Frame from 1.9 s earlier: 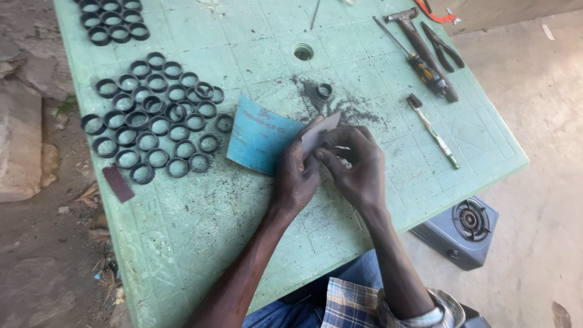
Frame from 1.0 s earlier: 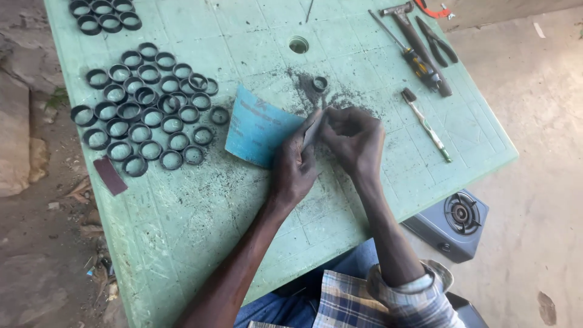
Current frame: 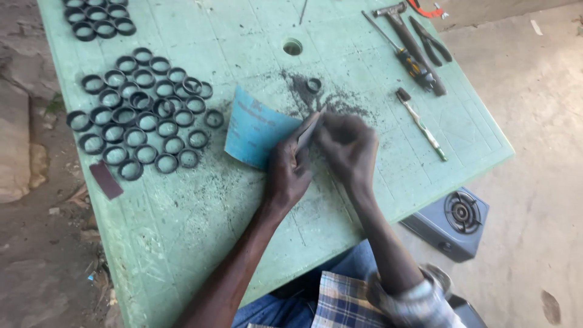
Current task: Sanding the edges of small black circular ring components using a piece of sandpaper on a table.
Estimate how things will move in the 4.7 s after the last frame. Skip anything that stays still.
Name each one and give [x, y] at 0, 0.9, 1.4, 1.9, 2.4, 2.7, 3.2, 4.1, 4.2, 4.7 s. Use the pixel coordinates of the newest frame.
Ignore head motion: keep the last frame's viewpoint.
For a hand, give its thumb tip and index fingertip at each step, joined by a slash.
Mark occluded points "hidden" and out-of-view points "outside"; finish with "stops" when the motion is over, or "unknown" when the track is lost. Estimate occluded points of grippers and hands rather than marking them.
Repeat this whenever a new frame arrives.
blue-backed sandpaper sheet: [268, 135] [261, 136] [260, 135] [259, 129] [254, 126] [230, 118] stops
small black ring: [317, 123] [311, 124] [323, 118] [334, 113] [358, 126] [357, 121] [297, 90] [294, 111] [298, 112] [310, 125]
silver utility knife blade: hidden hidden hidden hidden hidden hidden [350, 129] [328, 120] [325, 122] [313, 130]
left hand: [304, 162]/[316, 112] [298, 157]/[308, 110] [296, 160]/[313, 113] [299, 165]/[311, 119] [328, 165]/[327, 115] [350, 134]/[358, 120] [301, 103]/[285, 76] [306, 127]/[290, 102] [310, 128]/[297, 102] [314, 133]/[315, 110]
right hand: [319, 127]/[326, 122] [311, 134]/[318, 120] [316, 123]/[323, 120] [341, 115]/[348, 110] [374, 139]/[362, 116] [366, 129]/[355, 121] [353, 135]/[356, 128] [334, 130]/[332, 121] [333, 126]/[328, 123] [321, 130]/[312, 135]

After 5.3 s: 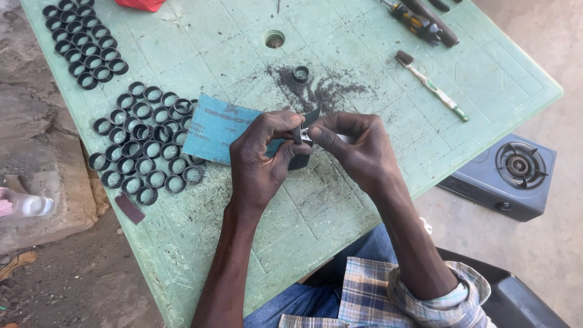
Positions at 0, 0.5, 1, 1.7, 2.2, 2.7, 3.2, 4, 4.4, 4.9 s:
left hand: [306, 141]/[299, 120] [310, 145]/[302, 120] [306, 141]/[298, 120] [297, 131]/[300, 119] [299, 133]/[302, 122] [298, 124]/[298, 108] [302, 134]/[300, 121] [310, 144]/[304, 120] [297, 132]/[305, 128] [297, 128]/[304, 123]
right hand: [310, 134]/[311, 134] [313, 134]/[317, 130] [311, 139]/[313, 141] [311, 139]/[313, 148] [309, 138]/[312, 141] [314, 137]/[314, 145] [308, 136]/[313, 139] [315, 139]/[314, 144] [310, 137]/[316, 135] [313, 139]/[315, 146]

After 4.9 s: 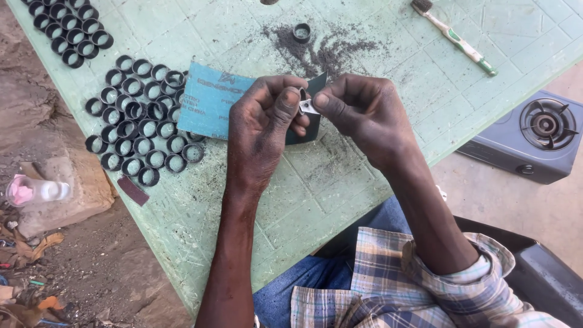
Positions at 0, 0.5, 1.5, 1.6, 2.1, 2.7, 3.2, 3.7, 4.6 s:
silver utility knife blade: [309, 107] [307, 105] [344, 57] [327, 77] [302, 85] [317, 66] [300, 81] hidden hidden
left hand: [295, 91]/[305, 85] [288, 90]/[305, 90] [298, 104]/[296, 78] [300, 112]/[294, 79] [300, 111]/[296, 87] [295, 110]/[299, 84] [295, 108]/[301, 89] [294, 112]/[297, 86] [294, 112]/[292, 87]
right hand: [316, 103]/[320, 111] [314, 104]/[320, 106] [355, 70]/[351, 70] [337, 87]/[340, 91] [307, 98]/[315, 95] [329, 87]/[333, 81] [317, 90]/[317, 89] [315, 93]/[319, 91] [321, 96]/[330, 99]

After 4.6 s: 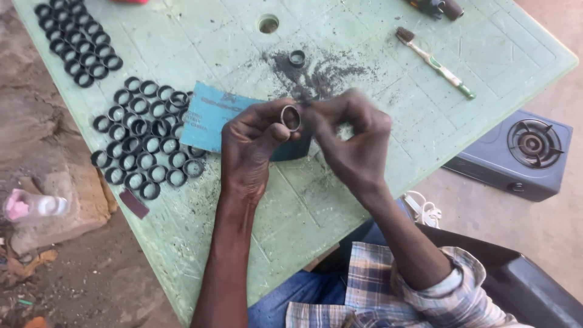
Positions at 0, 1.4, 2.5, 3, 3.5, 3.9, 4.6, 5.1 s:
silver utility knife blade: hidden [304, 127] [304, 125] [305, 120] [310, 119] [307, 126] [320, 107] [296, 111]
left hand: [289, 127]/[287, 106] [306, 137]/[297, 103] [302, 125]/[296, 97] [303, 124]/[303, 107] [302, 122]/[295, 89] [306, 130]/[303, 107] [287, 118]/[294, 99] [279, 120]/[296, 105]
right hand: [313, 114]/[321, 117] [315, 126]/[316, 142] [314, 125]/[314, 139] [307, 122]/[314, 125] [323, 120]/[320, 128] [311, 126]/[316, 133] [333, 108]/[328, 115] [306, 111]/[313, 110]

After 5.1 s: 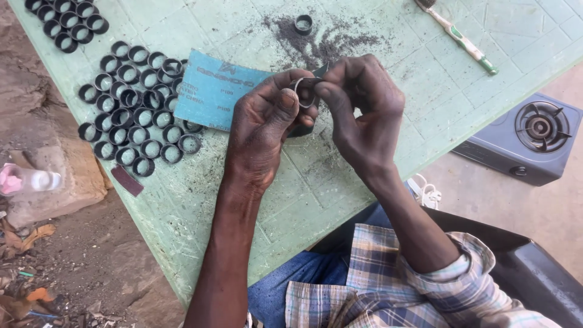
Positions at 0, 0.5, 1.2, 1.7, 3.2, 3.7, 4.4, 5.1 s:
silver utility knife blade: [310, 84] [348, 60] [325, 97] [321, 95] [325, 101] [320, 91] [322, 102] [322, 103]
left hand: [292, 95]/[310, 78] [291, 93]/[316, 85] [325, 106]/[318, 74] [311, 95]/[323, 87] [323, 107]/[321, 78] [294, 87]/[321, 90] [319, 106]/[316, 73] [312, 97]/[309, 58]
right hand: [321, 84]/[329, 84] [357, 66]/[363, 67] [334, 100]/[334, 107] [329, 99]/[335, 104] [342, 97]/[339, 111] [328, 93]/[338, 99] [337, 100]/[335, 109] [341, 99]/[337, 110]

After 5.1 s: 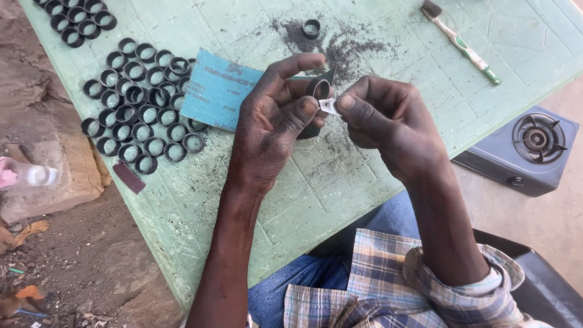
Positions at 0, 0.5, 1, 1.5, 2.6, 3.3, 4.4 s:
small black ring: [319, 92] [317, 95] [311, 92] [301, 89] [308, 87] stops
silver utility knife blade: [329, 107] [350, 63] [335, 55] hidden [337, 96] [324, 104] hidden
left hand: [320, 100]/[317, 61] [306, 98]/[324, 86] [307, 107]/[309, 74] [300, 105]/[297, 72] [307, 101]/[306, 63] [317, 109]/[308, 68] [310, 104]/[308, 67]
right hand: [348, 104]/[343, 114] [370, 71]/[372, 80] [346, 75]/[352, 83] [317, 111]/[327, 114] [354, 115]/[330, 113] [347, 110]/[332, 136] [328, 106]/[338, 108]

